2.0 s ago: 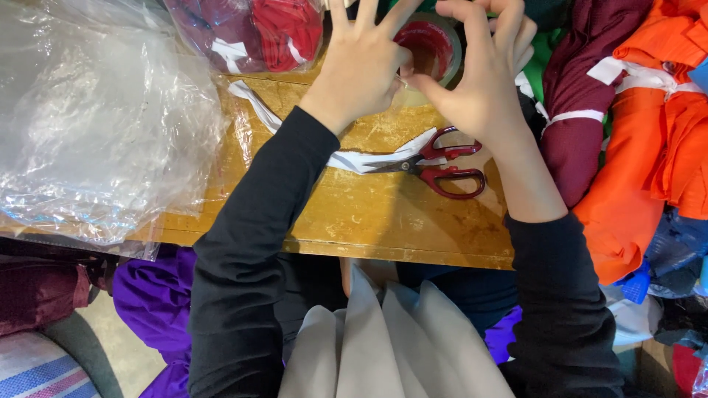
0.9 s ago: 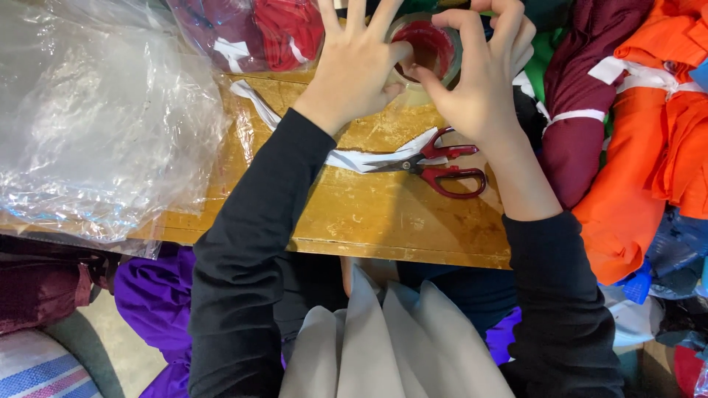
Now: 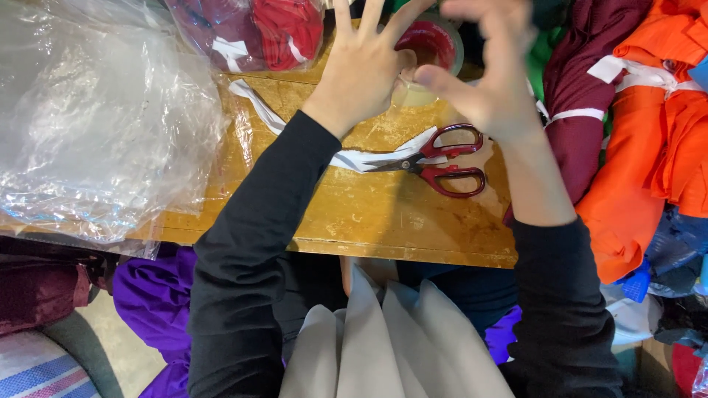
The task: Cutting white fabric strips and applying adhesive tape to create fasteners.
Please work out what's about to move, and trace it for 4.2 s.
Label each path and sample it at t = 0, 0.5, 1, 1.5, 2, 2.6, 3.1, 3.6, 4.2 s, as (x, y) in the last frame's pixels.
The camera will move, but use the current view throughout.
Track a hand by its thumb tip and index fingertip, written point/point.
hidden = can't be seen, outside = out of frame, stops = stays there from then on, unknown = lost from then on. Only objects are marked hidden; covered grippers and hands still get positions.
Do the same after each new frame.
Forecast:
roll of clear tape with red core: (424, 59) (418, 59) (418, 59) (418, 59) (418, 59) (418, 59) (411, 59) (417, 58) (405, 60)
red-handled scissors: (426, 164) (426, 164) (424, 169) (429, 169) (462, 164) (440, 167) stops
small piece of clear tape: (405, 75) (378, 37) (385, 110) (381, 101) (375, 101) (374, 97) (368, 106) (340, 106) (341, 100)
left hand: (395, 64)/(401, 75) (355, 68)/(375, 54) (382, 113)/(380, 118) (367, 102)/(371, 102) (363, 105)/(364, 109) (364, 101)/(360, 107) (358, 108)/(352, 112) (330, 107)/(321, 114) (331, 103)/(328, 108)
right hand: (420, 75)/(445, 11) (450, 179)/(446, 133) (455, 182)/(463, 156) (461, 203)/(439, 180) (471, 197)/(495, 138) (461, 161)/(465, 153) (398, 103)/(446, 40) (424, 101)/(447, 28) (480, 176)/(461, 127)

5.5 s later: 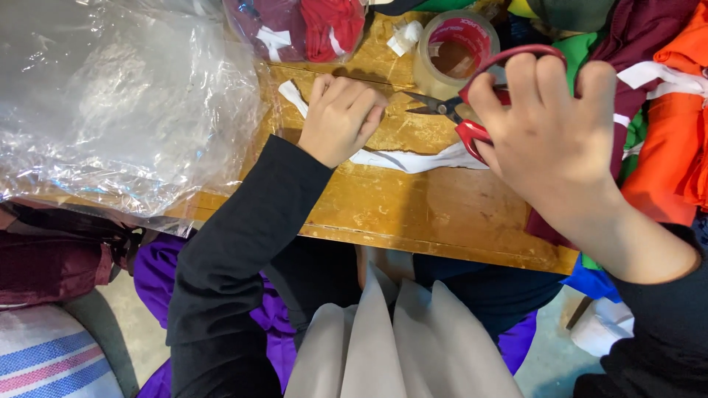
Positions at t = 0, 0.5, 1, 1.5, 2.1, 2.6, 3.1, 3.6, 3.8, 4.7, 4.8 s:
red-handled scissors: (462, 111) (434, 107) (430, 105) (427, 105) (459, 121) (442, 117) (422, 107) (417, 106) (418, 111) (449, 164) (449, 164)
small piece of clear tape: (391, 102) (390, 103) (391, 104) (391, 107) (393, 104) (390, 102) (392, 104) (391, 104) (387, 95) (425, 101) (440, 98)
left hand: (374, 99)/(375, 107) (374, 99)/(376, 108) (374, 100)/(378, 109) (375, 103)/(377, 111) (379, 107)/(380, 111) (376, 107)/(377, 110) (379, 107)/(380, 109) (378, 106)/(381, 109) (377, 100)/(378, 105) (423, 100)/(417, 62) (433, 97)/(418, 56)
right hand: (478, 107)/(498, 90) (481, 83)/(459, 79) (475, 74)/(457, 78) (472, 80)/(462, 109) (487, 139)/(496, 108) (474, 128)/(473, 107) (459, 78)/(449, 82) (450, 71)/(447, 101) (461, 81)/(454, 114) (432, 105)/(440, 92) (441, 91)/(447, 91)

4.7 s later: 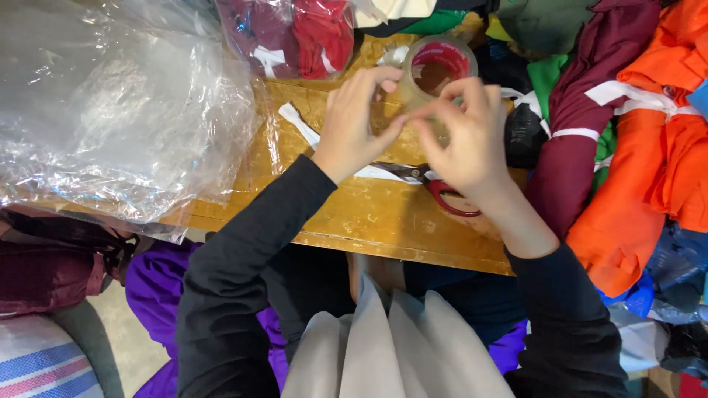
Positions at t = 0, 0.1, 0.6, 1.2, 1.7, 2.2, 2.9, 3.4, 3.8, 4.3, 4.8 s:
roll of clear tape with red core: (437, 73) (438, 72) (440, 75) (433, 73) (433, 69) (431, 69) (432, 69) (424, 66) stops
small piece of clear tape: (407, 115) (421, 113) (437, 87) (457, 57) (426, 72) (423, 73) (422, 78) hidden hidden hidden hidden
left hand: (406, 115)/(399, 80) (414, 112)/(399, 74) (396, 68)/(395, 41) (401, 104)/(404, 62) (422, 100)/(416, 68) (423, 97)/(413, 71) (421, 97)/(408, 81) (426, 99)/(411, 88) (419, 106)/(408, 67) (417, 120)/(382, 58) (422, 111)/(386, 52)
right hand: (413, 119)/(421, 108) (421, 107)/(426, 106) (511, 67)/(502, 65) (465, 58)/(504, 22) (432, 64)/(486, 30) (428, 65)/(472, 35) (427, 74)/(466, 38) (439, 75)/(480, 30) (501, 85)/(524, 55) (450, 107)/(480, 80) (478, 93)/(477, 92)

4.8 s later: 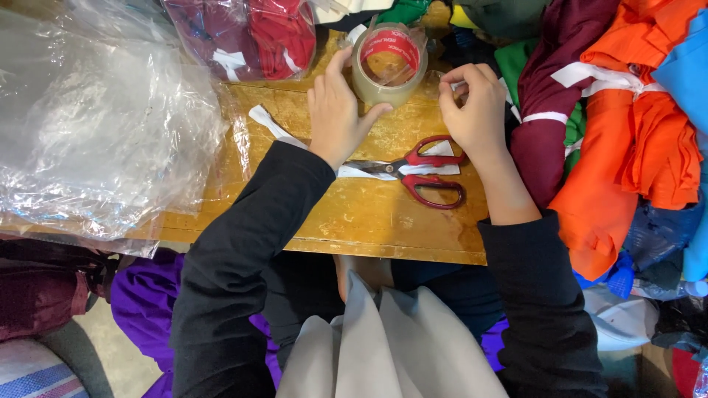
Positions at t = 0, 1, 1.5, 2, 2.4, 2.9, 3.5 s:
roll of clear tape with red core: (388, 64) (390, 62) (390, 62) (397, 60) (399, 64) (417, 65) (417, 65)
left hand: (393, 108)/(349, 51) (386, 100)/(345, 47) (388, 100)/(345, 47) (388, 98)/(354, 41) (396, 109)/(361, 49) (330, 57)/outside (335, 56)/(327, 8)
right hand: (446, 86)/(444, 85) (435, 70)/(430, 67) (432, 71)/(428, 62) (416, 95)/(458, 31) (398, 104)/(461, 34) (413, 103)/(477, 42) (438, 111)/(487, 46)

